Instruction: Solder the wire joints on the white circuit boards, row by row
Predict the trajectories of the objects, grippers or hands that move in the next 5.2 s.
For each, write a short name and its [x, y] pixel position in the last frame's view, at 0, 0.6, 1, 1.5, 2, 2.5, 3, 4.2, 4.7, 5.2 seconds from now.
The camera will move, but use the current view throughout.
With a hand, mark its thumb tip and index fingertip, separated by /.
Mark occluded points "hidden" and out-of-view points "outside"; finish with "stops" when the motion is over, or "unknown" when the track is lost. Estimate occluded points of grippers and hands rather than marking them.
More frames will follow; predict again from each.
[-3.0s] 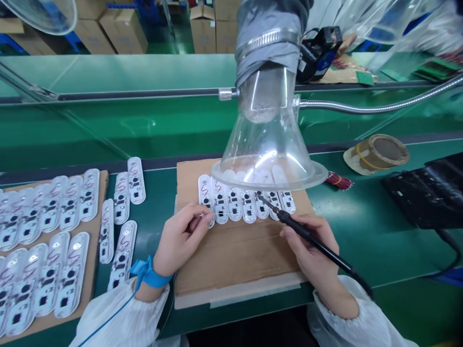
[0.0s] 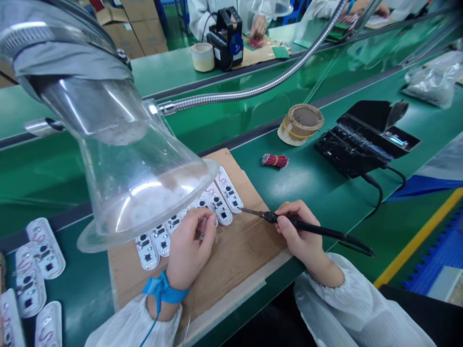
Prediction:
black soldering iron: [295, 223] [298, 223] [290, 226] [287, 229] [285, 229] [286, 230] [281, 232] [273, 231] stops
thin silver solder wire: [212, 215] [194, 221] [202, 227] [203, 228] [202, 228] [202, 228] [201, 228] [190, 231] stops
left hand: [210, 217]/[214, 218] [194, 223]/[194, 220] [198, 229]/[201, 231] [200, 229]/[204, 231] [200, 229]/[204, 231] [199, 229]/[204, 232] [199, 230]/[203, 234] [188, 233]/[190, 236] [192, 231]/[194, 236] [191, 231]/[194, 234]
right hand: [276, 215]/[275, 216] [278, 213]/[277, 216] [274, 216]/[273, 222] [270, 219]/[270, 225] [268, 220]/[269, 225] [267, 220]/[268, 224] [264, 224]/[264, 227] [255, 221]/[256, 225] stops

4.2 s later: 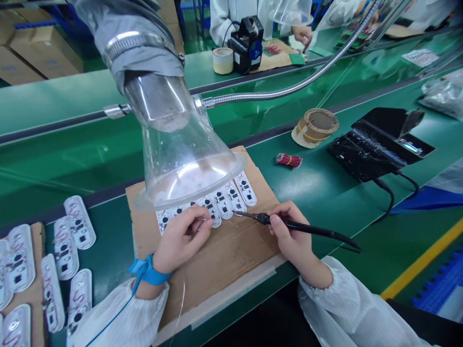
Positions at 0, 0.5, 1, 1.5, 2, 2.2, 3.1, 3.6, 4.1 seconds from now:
black soldering iron: [287, 224] [285, 224] [287, 224] [288, 223] [285, 225] [281, 226] [277, 227] [278, 224] [264, 235]
thin silver solder wire: [209, 218] [211, 217] [211, 217] [211, 217] [212, 218] [212, 218] [212, 220] [211, 221] [236, 235]
left hand: [207, 219]/[210, 222] [210, 218]/[213, 223] [210, 218]/[212, 221] [210, 219]/[212, 222] [210, 219]/[213, 223] [211, 219]/[214, 223] [210, 221]/[213, 226] [209, 222]/[212, 227] [232, 235]/[237, 241]
right hand: [270, 213]/[269, 219] [268, 214]/[267, 220] [270, 214]/[268, 219] [271, 214]/[270, 219] [266, 216]/[265, 219] [263, 218]/[264, 221] [260, 220]/[260, 223] [261, 220]/[259, 211] [242, 235]/[240, 228]

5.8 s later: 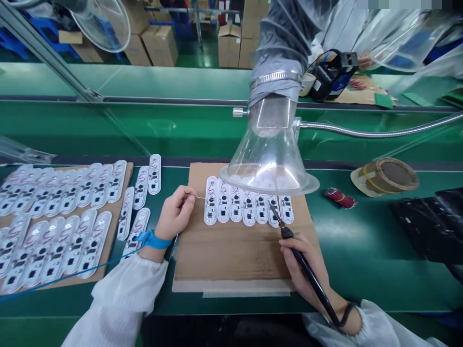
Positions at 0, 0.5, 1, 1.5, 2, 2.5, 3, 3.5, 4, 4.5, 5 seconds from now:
black soldering iron: [300, 258] [306, 254] [310, 258] [319, 252] [308, 252] [305, 252] [302, 252] stops
thin silver solder wire: [194, 196] [197, 193] [199, 190] [204, 191] [209, 194] stops
right hand: [286, 247]/[279, 246] [292, 241]/[288, 235] [293, 244]/[296, 236] [298, 243]/[304, 235] [296, 241]/[291, 240] [290, 240]/[287, 238] [288, 240]/[285, 238] [285, 241]/[282, 238] [286, 240]/[284, 237] [287, 240]/[284, 238] [283, 242]/[280, 237]

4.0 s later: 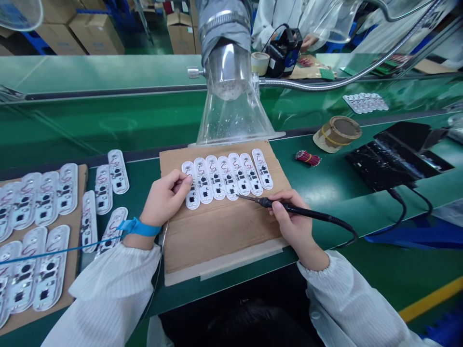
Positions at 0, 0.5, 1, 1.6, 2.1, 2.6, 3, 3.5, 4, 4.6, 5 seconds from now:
black soldering iron: [285, 206] [284, 206] [283, 208] [286, 203] [274, 201] [271, 202] [270, 202] [268, 202] [265, 203] stops
thin silver solder wire: [189, 177] [189, 177] [189, 176] [184, 176] [181, 174] [183, 175] [183, 175] [182, 175] [183, 176] [184, 177] [178, 176]
left hand: [190, 180]/[187, 188] [189, 179]/[185, 189] [190, 180]/[186, 189] [185, 177]/[182, 187] [182, 176]/[178, 186] [183, 176]/[179, 186] [182, 175]/[178, 187] [182, 176]/[177, 187] [183, 177]/[178, 187] [184, 178]/[180, 187] [177, 177]/[172, 186]
right hand: [271, 201]/[268, 199] [271, 200]/[268, 200] [269, 203]/[265, 201] [273, 197]/[269, 197] [261, 193]/[260, 196] [259, 195]/[257, 197] [257, 196]/[256, 197] [255, 197]/[253, 197] [252, 199]/[251, 199] [252, 200]/[251, 199] [252, 195]/[251, 197]

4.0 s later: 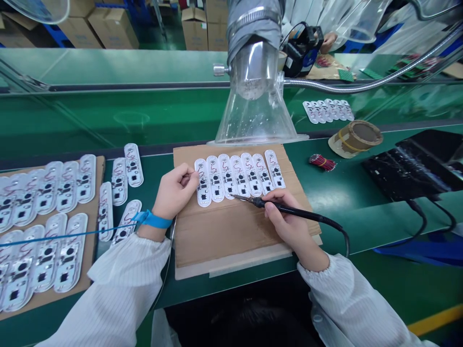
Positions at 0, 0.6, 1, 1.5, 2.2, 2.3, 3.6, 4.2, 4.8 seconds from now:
black soldering iron: [279, 206] [277, 208] [277, 206] [271, 208] [269, 208] [268, 208] [267, 209] [264, 210] [260, 210]
thin silver solder wire: [196, 173] [197, 174] [191, 173] [192, 175] [192, 174] [193, 174] [192, 175] [193, 174] [189, 180]
left hand: [196, 174]/[191, 185] [197, 176]/[193, 185] [190, 174]/[185, 183] [191, 175]/[185, 185] [192, 175]/[186, 185] [192, 175]/[186, 185] [192, 176]/[186, 186] [192, 177]/[186, 186] [187, 178]/[179, 186]
right hand: [266, 201]/[263, 201] [265, 202]/[263, 201] [267, 198]/[264, 200] [258, 201]/[256, 203] [255, 201]/[253, 203] [254, 202]/[253, 203] [255, 203]/[252, 203] [251, 205]/[249, 204] [250, 203]/[247, 203]

